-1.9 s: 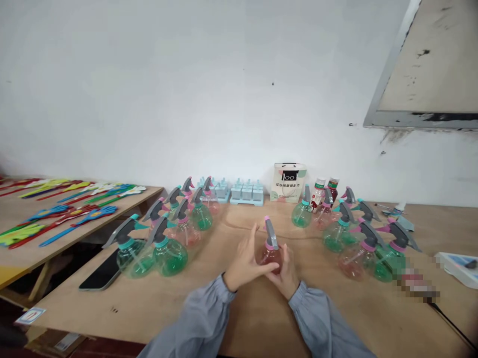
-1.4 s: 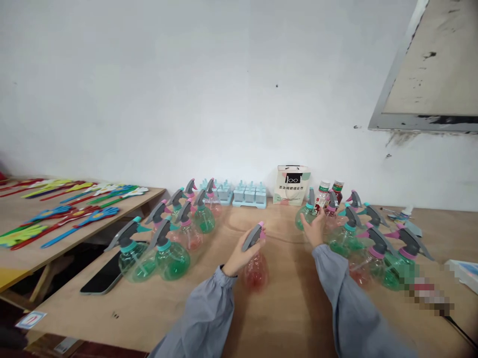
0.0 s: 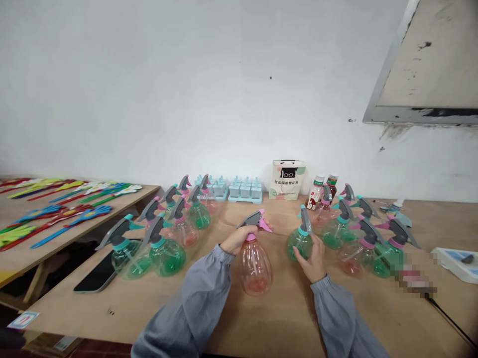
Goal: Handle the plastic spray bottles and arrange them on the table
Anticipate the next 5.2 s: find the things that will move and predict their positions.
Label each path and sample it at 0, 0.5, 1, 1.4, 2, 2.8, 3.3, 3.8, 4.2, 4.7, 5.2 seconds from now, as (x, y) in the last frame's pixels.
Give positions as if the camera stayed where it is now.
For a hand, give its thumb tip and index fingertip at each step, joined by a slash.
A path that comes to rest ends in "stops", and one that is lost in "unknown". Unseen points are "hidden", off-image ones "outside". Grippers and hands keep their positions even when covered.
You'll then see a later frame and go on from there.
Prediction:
pink spray bottle: (255, 261) (251, 262) (241, 243) (236, 239) (231, 216) (227, 197) stops
green spray bottle with teal collar: (300, 242) (300, 242) (300, 242) (300, 241) (298, 241) (295, 241) (270, 251) (249, 260) (246, 268) stops
left hand: (258, 234)/(268, 227) (255, 233)/(265, 224) (250, 227)/(252, 211) (244, 219)/(241, 208) unknown
right hand: (295, 246)/(307, 233) (295, 246)/(307, 233) (295, 246)/(307, 233) (295, 246)/(307, 232) (294, 246)/(305, 233) (291, 247)/(302, 233) (271, 264)/(273, 243) (362, 249)/(392, 247) (347, 245)/(375, 247) (340, 245)/(361, 245) (340, 245)/(359, 244)

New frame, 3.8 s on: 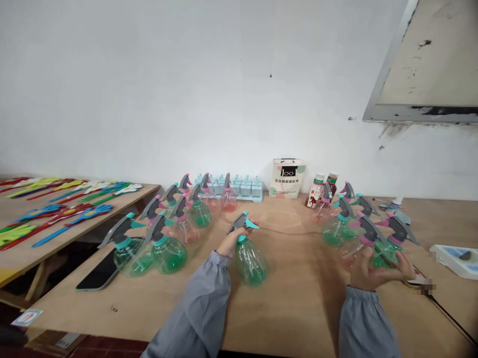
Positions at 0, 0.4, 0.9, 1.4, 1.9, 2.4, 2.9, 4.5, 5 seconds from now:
green spray bottle with teal collar: (250, 257) (248, 265) (248, 265) (247, 262) (219, 234) (218, 227) (220, 210) stops
pink spray bottle: (357, 253) (362, 250) (349, 250) (349, 249) (348, 248) (329, 248) (304, 248) (257, 261) (256, 265)
green spray bottle with teal collar: (336, 227) (336, 227) (336, 227) (336, 227) (336, 227) (336, 227) (336, 227) (319, 229) (309, 233)
left hand: (247, 231)/(251, 222) (252, 238)/(260, 230) (251, 235)/(256, 227) (251, 234)/(257, 227) (226, 214)/(227, 213) (228, 227)/(212, 221) (230, 209)/(214, 203) (259, 235)/(263, 233) (262, 239)/(271, 234)
right hand: (362, 246)/(391, 243) (347, 242)/(375, 244) (340, 242)/(360, 242) (340, 242)/(359, 241) (339, 241)/(356, 240) (319, 242)/(334, 239) (298, 251)/(310, 234) (310, 236)/(329, 226) (301, 242)/(320, 231)

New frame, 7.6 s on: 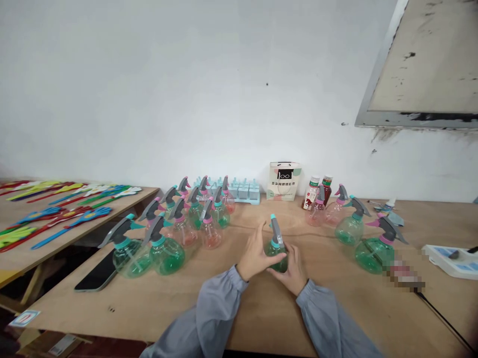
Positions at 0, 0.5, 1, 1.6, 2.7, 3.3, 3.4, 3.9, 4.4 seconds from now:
green spray bottle with teal collar: (277, 252) (253, 260) (249, 268) (256, 268) hidden (228, 261) (213, 263) (197, 256) (196, 255)
pink spray bottle: (317, 210) (313, 212) (311, 214) (315, 240) (316, 241) (314, 242) (314, 241) (310, 245) (304, 245)
left hand: (280, 253)/(267, 222) (258, 238)/(260, 228) (254, 238)/(260, 231) (261, 238)/(267, 234) unknown

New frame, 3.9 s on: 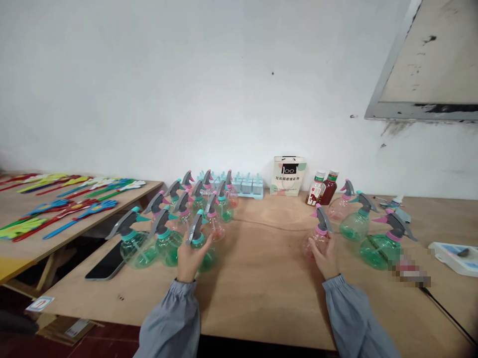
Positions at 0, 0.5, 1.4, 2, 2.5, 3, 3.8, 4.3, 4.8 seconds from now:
pink spray bottle: (318, 240) (312, 240) (264, 251) (263, 263) (263, 260) (262, 260) (258, 249) (250, 239) (253, 223)
green spray bottle with pink collar: (382, 248) (382, 248) (383, 244) (334, 243) (321, 243) stops
right hand: (310, 238)/(319, 231) (307, 242)/(315, 231) (365, 244)/(397, 244) (329, 238)/(341, 232) (315, 239)/(324, 232) stops

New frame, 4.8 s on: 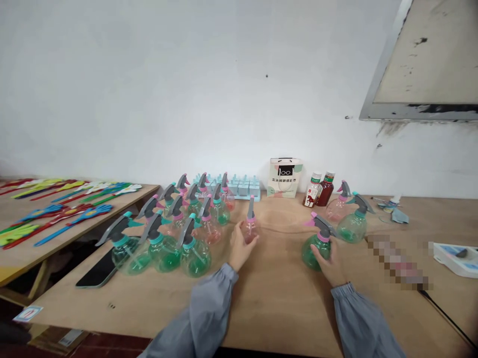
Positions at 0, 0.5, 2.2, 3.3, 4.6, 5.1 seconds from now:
pink spray bottle: (249, 227) (244, 196) (244, 190) stops
green spray bottle with pink collar: (317, 248) (316, 247) (251, 268) (248, 269) (242, 214) (240, 210)
green spray bottle with teal collar: (353, 224) (353, 224) (328, 233) (311, 240) (310, 239) (291, 247)
left hand: (256, 237)/(244, 222) (247, 207)/(238, 194) (254, 240)/(263, 232) (254, 239)/(262, 238) (251, 202)/(244, 204) (302, 247)/(283, 214)
right hand: (313, 245)/(322, 237) (312, 245)/(320, 237) (316, 236)/(338, 229) (299, 244)/(321, 236) (298, 245)/(320, 236) (281, 257)/(296, 242)

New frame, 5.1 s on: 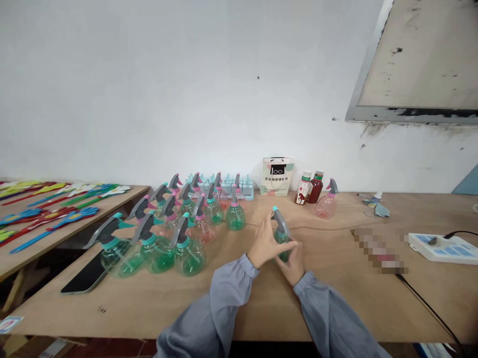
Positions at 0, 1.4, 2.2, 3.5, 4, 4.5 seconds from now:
green spray bottle with teal collar: (283, 242) (241, 258) (244, 260) (232, 238) stops
pink spray bottle: (326, 203) (296, 236) (289, 241) (289, 239) (284, 235) (268, 239)
left hand: (293, 241)/(275, 210) (249, 225)/(252, 226) (241, 230)/(246, 226) (242, 220)/(237, 214) (243, 229)/(235, 225) (240, 231)/(236, 230)
right hand: (274, 252)/(288, 237) (289, 241)/(298, 231) (283, 247)/(295, 236) (283, 248)/(294, 236) (277, 220)/(273, 209) (266, 217)/(256, 213)

